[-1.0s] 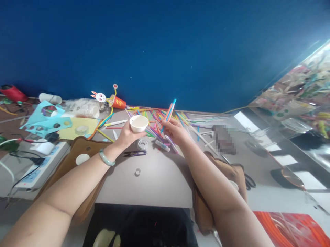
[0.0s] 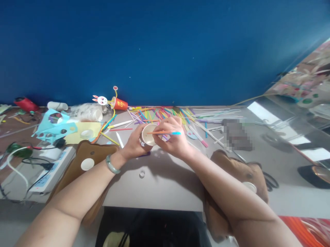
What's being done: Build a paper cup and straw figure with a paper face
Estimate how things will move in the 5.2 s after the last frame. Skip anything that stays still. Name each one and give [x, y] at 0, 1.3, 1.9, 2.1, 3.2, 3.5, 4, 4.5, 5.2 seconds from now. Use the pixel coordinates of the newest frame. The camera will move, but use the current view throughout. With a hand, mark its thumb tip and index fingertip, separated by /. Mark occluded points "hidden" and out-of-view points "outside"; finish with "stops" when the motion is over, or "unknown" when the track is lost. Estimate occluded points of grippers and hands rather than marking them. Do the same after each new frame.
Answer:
white paper cup: [148, 136] [151, 139] [151, 139] [151, 139] [152, 132] [152, 132] [151, 132] stops
blue and orange straws: [166, 133] [159, 139] [160, 140] [161, 139] [168, 127] [169, 127] [164, 133] stops
left hand: [155, 143]/[152, 128] [155, 151]/[153, 132] [156, 151]/[154, 133] [155, 150]/[153, 132] [157, 143]/[153, 128] [156, 142]/[152, 128] [152, 141]/[149, 125] [151, 139]/[147, 123] [149, 137]/[145, 122]
right hand: [154, 132]/[154, 135] [156, 138]/[151, 141] [157, 139]/[153, 142] [157, 138]/[153, 141] [157, 132]/[158, 134] [158, 132]/[158, 133] [154, 132]/[154, 133] stops

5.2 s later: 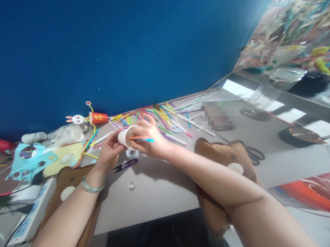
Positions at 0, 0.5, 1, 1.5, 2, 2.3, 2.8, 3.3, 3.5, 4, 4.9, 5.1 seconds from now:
white paper cup: [127, 137] [126, 137] [127, 137] [129, 138] [131, 137] [133, 134] [138, 134] [141, 134] [141, 134] [139, 137] [135, 141] [134, 142]
blue and orange straws: [141, 139] [142, 140] [140, 143] [143, 145] [148, 135] [150, 127] [147, 125] [149, 125] [127, 137] [127, 141] [130, 145] [128, 146]
left hand: [128, 145]/[122, 130] [128, 145]/[122, 129] [129, 144]/[126, 133] [128, 144]/[126, 136] [123, 137]/[123, 136] [122, 135]/[125, 135] [126, 142]/[123, 138] [124, 140]/[123, 138] [123, 140]/[123, 138] [120, 144]/[121, 145] [122, 149]/[125, 137] [123, 147]/[124, 139]
right hand: [129, 140]/[130, 141] [130, 140]/[131, 141] [130, 141]/[131, 143] [131, 142]/[131, 143] [134, 138]/[137, 140] [132, 132]/[135, 135] [131, 132]/[129, 130] [133, 131]/[131, 129] [134, 131]/[132, 128] [130, 135]/[128, 132] [128, 139]/[128, 138] [127, 140]/[126, 138]

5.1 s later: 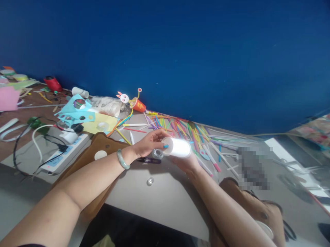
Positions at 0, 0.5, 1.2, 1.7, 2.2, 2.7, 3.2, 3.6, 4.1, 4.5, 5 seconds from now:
white paper cup: [177, 148] [177, 145] [166, 148] [165, 147] [166, 146] stops
blue and orange straws: [167, 147] [192, 141] [177, 148] [176, 146] [176, 145] [181, 148] [182, 149] stops
left hand: [170, 147]/[169, 139] [165, 135]/[170, 136] [169, 158]/[174, 142] [170, 159]/[170, 142] [171, 158]/[170, 142] [172, 159]/[171, 142] stops
right hand: [171, 142]/[167, 139] [174, 138]/[169, 139] [169, 146]/[168, 150] [167, 147]/[167, 149] [169, 145]/[170, 148] [170, 145]/[175, 149] [170, 146]/[171, 147] [173, 144]/[174, 147] [174, 142]/[176, 147] [173, 142]/[174, 147] [171, 140]/[173, 147]

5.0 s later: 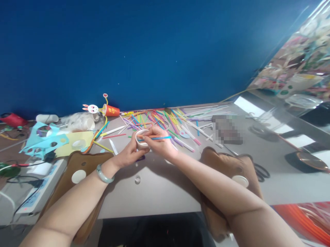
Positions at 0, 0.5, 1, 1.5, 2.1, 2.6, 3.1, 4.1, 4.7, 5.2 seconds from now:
white paper cup: [142, 140] [143, 138] [143, 138] [142, 140] [139, 138] [147, 139] [147, 141] [147, 145] stops
blue and orange straws: [157, 138] [159, 135] [162, 135] [160, 136] [151, 129] [151, 125] [149, 127] [151, 130] [152, 132] [152, 136]
left hand: [149, 149]/[147, 132] [149, 146]/[149, 128] [141, 133]/[143, 129] [142, 134]/[143, 131] [134, 127]/[136, 131] [140, 133]/[138, 136] [142, 142]/[140, 135] [145, 141]/[140, 142] [144, 141]/[140, 143] [145, 141]/[139, 145]
right hand: [141, 134]/[146, 139] [142, 134]/[147, 137] [144, 131]/[151, 134] [142, 134]/[147, 136] [142, 136]/[143, 128] [150, 130]/[148, 130] [149, 131]/[146, 131] [144, 135]/[144, 139] [143, 139]/[144, 140] [144, 140]/[144, 143]

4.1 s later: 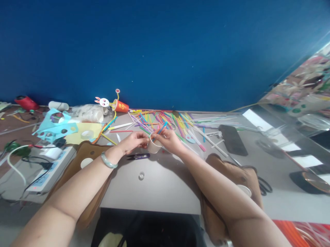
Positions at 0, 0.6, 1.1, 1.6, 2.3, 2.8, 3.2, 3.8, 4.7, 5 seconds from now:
blue and orange straws: [160, 130] [161, 133] [160, 136] [158, 134] [164, 128] [164, 129] [159, 131] stops
left hand: [153, 140]/[147, 140] [152, 140]/[147, 141] [153, 140]/[146, 143] [152, 140]/[151, 136] [152, 135]/[149, 137] [152, 138]/[150, 137] [150, 142]/[148, 139] [151, 141]/[149, 140] [155, 146]/[156, 135] [154, 144]/[156, 132]

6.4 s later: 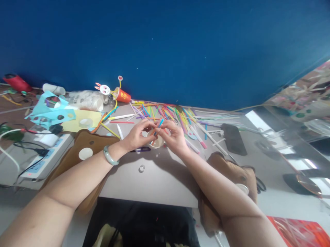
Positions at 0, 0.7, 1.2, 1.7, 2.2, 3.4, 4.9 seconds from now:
white paper cup: [157, 140] [155, 135] stops
blue and orange straws: [158, 127] [149, 124] [147, 125] [138, 121] [145, 124] [142, 123] [144, 127]
left hand: [158, 136]/[156, 130] [155, 134]/[151, 133] [153, 135]/[148, 135] [154, 127]/[149, 125] [152, 133]/[150, 132] [154, 127]/[154, 130] [154, 134]/[150, 134]
right hand: [156, 128]/[157, 131] [150, 143]/[148, 129] [150, 142]/[148, 128] [148, 142]/[148, 127] [148, 145]/[147, 129] [146, 143]/[148, 127] [268, 113]/[282, 118]

